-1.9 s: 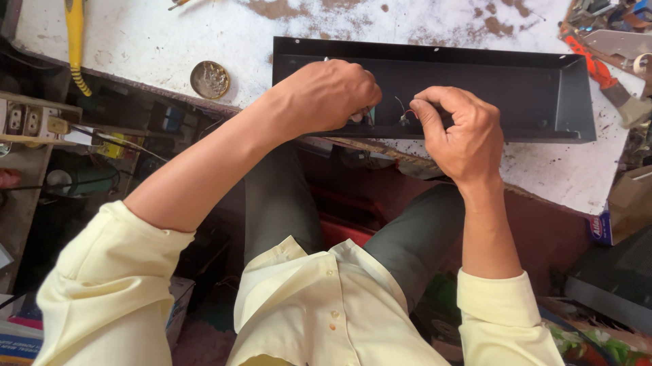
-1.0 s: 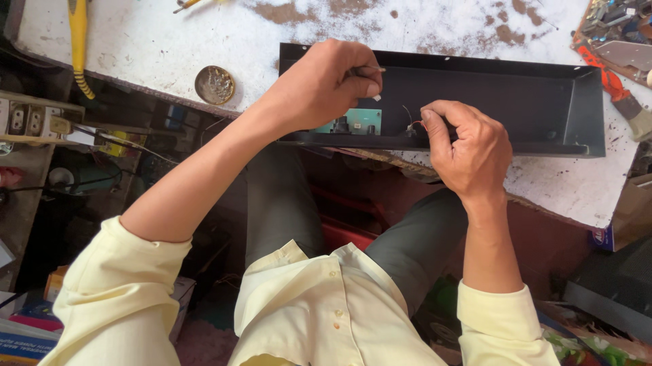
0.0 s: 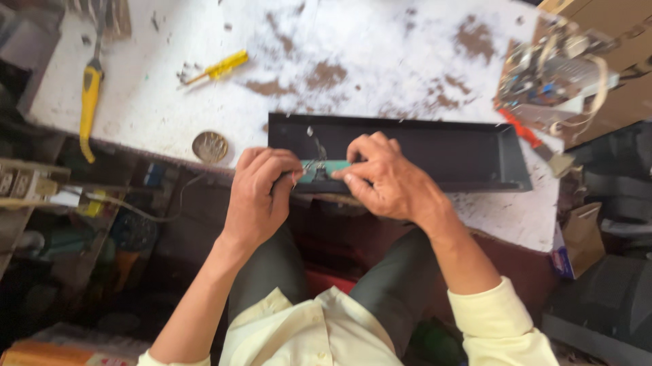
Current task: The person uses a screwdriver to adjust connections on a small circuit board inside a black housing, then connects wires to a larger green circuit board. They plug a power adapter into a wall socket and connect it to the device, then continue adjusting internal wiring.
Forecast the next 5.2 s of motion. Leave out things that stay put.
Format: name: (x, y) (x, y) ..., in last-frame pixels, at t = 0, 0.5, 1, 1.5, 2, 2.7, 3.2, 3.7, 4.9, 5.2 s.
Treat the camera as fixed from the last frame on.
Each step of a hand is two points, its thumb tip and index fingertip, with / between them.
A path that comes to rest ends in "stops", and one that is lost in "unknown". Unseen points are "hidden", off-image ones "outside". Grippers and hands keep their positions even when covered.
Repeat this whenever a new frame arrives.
short red and black wire with white connector: (296, 176) (278, 169) (276, 168) (277, 168) (280, 168) (305, 151) (359, 140) (371, 130) (360, 132) (362, 131)
left hand: (291, 174)/(295, 170) (283, 167)/(284, 163) (279, 166)/(280, 162) (280, 167)/(281, 162) (282, 167)/(283, 164) (302, 155)/(301, 152) (361, 155)/(352, 145) (367, 147)/(357, 147) (354, 146)/(333, 151) (359, 147)/(345, 137)
right hand: (351, 182)/(338, 177) (342, 174)/(332, 172) (338, 172)/(328, 171) (339, 172)/(328, 173) (339, 172)/(326, 171) (347, 162)/(346, 156) (367, 140)/(369, 126) (396, 121)/(390, 110) (376, 129)/(378, 126) (377, 128)/(376, 127)

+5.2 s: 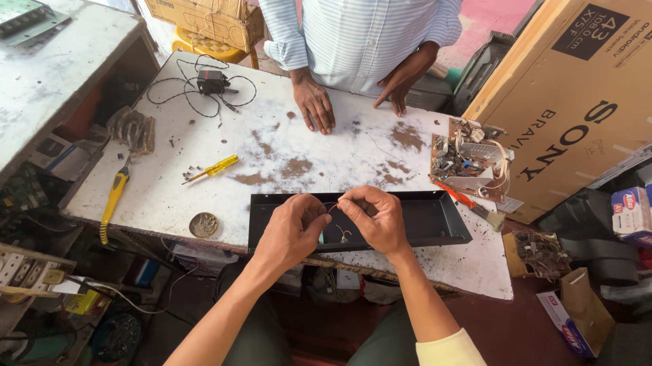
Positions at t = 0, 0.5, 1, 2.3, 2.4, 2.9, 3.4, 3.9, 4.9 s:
short red and black wire with white connector: (331, 206) (334, 203) (330, 205) (332, 224) (332, 225) (335, 224) (329, 221) (324, 217) (317, 222)
left hand: (329, 218)/(319, 212) (331, 210)/(328, 206) (331, 209)/(327, 210) (328, 229)/(330, 226) (328, 232)/(329, 228) (332, 230)/(330, 226) (329, 225)/(329, 221) (328, 222)/(327, 217) (325, 224)/(322, 221)
right hand: (342, 204)/(342, 203) (341, 205)/(338, 202) (339, 204)/(335, 204) (339, 225)/(339, 220) (341, 227)/(341, 223) (341, 227)/(341, 226) (341, 226)/(337, 224) (341, 223)/(335, 222) (344, 219)/(342, 213)

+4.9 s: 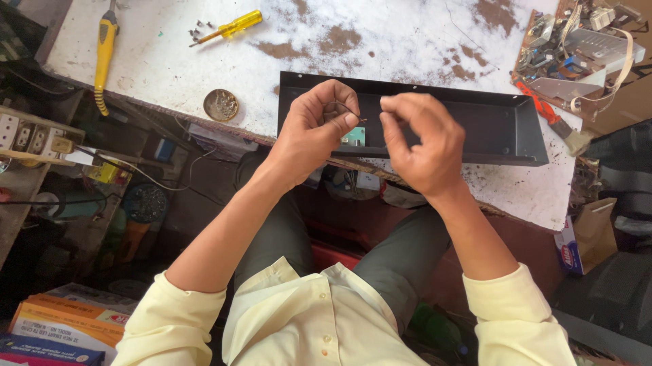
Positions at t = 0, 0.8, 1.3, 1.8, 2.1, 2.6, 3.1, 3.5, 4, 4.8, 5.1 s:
short red and black wire with white connector: (346, 114) (352, 112) (365, 117) (369, 125) (359, 107) (393, 100) (399, 97) (393, 94) (377, 108) (360, 134) (359, 137)
left hand: (357, 118)/(355, 113) (366, 121)/(365, 121) (353, 115)/(359, 110) (359, 124)/(367, 121) (368, 114)/(369, 109) (393, 104)/(393, 99) (388, 103)/(388, 94) (381, 99)/(381, 94) (381, 112)/(377, 87) (273, 158)/(269, 150) (286, 164)/(277, 152)
right hand: (385, 114)/(385, 105) (376, 125)/(379, 118) (384, 123)/(380, 116) (376, 131)/(376, 123) (390, 124)/(391, 108) (412, 101)/(407, 125) (418, 78)/(412, 116) (407, 85)/(406, 72) (370, 118)/(367, 91) (357, 144)/(358, 144) (357, 145)/(360, 145)

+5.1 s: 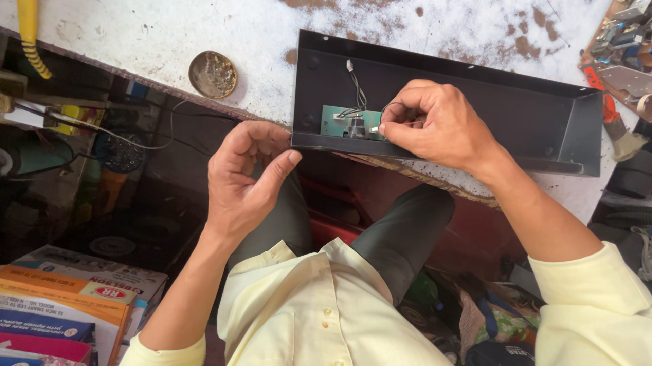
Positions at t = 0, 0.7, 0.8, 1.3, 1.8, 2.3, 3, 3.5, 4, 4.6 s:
short red and black wire with white connector: (387, 117) (431, 95) (478, 88) (382, 219) (379, 224) (387, 234) (361, 240) (360, 226) (355, 220) (352, 223)
left hand: (296, 155)/(285, 139) (293, 154)/(284, 140) (291, 154)/(282, 140) (377, 233)/(380, 211) (380, 232)/(379, 224) (379, 231)/(380, 230) (356, 240)/(358, 238) (358, 240)/(354, 235) (350, 209)/(352, 215) (354, 248)/(320, 227)
right hand: (384, 127)/(387, 127) (435, 99)/(437, 96) (477, 97)/(482, 95) (384, 225)/(386, 217) (381, 230)/(380, 226) (402, 232)/(395, 229) (380, 229)/(374, 217) (368, 219)/(360, 213) (367, 212)/(359, 210) (367, 216)/(361, 203)

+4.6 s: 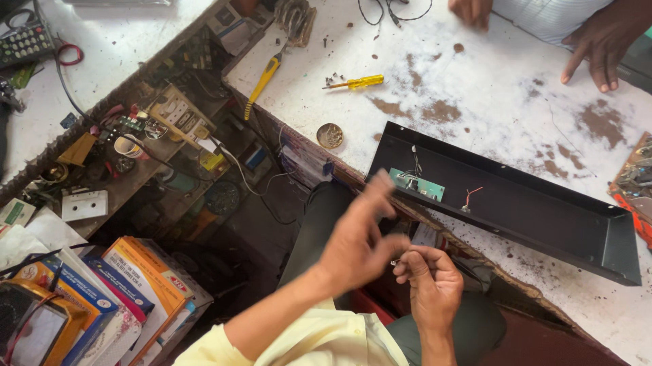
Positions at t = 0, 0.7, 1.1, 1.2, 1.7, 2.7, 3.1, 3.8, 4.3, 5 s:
short red and black wire with white connector: (401, 258) (411, 256) (410, 259) (410, 259) (413, 261) (431, 249) (447, 248) (600, 293) hidden hidden
left hand: (405, 233)/(392, 202) (407, 259)/(414, 249) (403, 259)/(405, 254) (402, 260)/(406, 256) (409, 255)/(414, 254) (414, 240)/(414, 239) (425, 240)/(425, 241) (386, 205)/(374, 169) (349, 182)/(302, 154) (340, 176)/(326, 144)
right hand: (415, 255)/(413, 246) (421, 262)/(418, 252) (416, 263)/(413, 257) (415, 263)/(413, 258) (416, 265)/(419, 255) (458, 262)/(453, 260) (453, 266)/(457, 244) (612, 304)/(614, 304) outside (577, 251)/(607, 239)

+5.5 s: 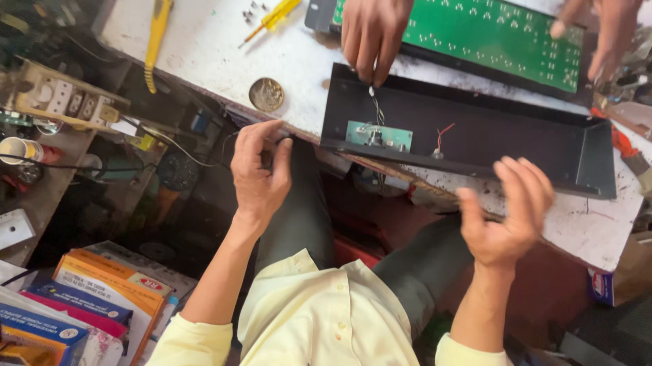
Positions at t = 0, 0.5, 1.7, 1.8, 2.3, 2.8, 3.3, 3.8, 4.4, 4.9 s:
black metal housing with small circuit board: (469, 132) (467, 134) (453, 119) (446, 113) (445, 106) (458, 104) (471, 106) (471, 111) (464, 114) (471, 118)
left hand: (289, 143)/(280, 121) (335, 143)/(334, 115) (326, 124)/(322, 106) (326, 125)/(321, 106) (349, 119)/(338, 95) (342, 126)/(335, 115) (346, 126)/(331, 113) (343, 128)/(330, 114) stops
right hand: (467, 188)/(493, 173) (452, 157)/(459, 161) (382, 84)/(368, 83) (383, 82)/(373, 81) (394, 71)/(387, 55) (400, 73)/(398, 58) (419, 86)/(414, 72) (419, 94)/(420, 80) (479, 69)/(562, 38) (402, 109)/(419, 94)

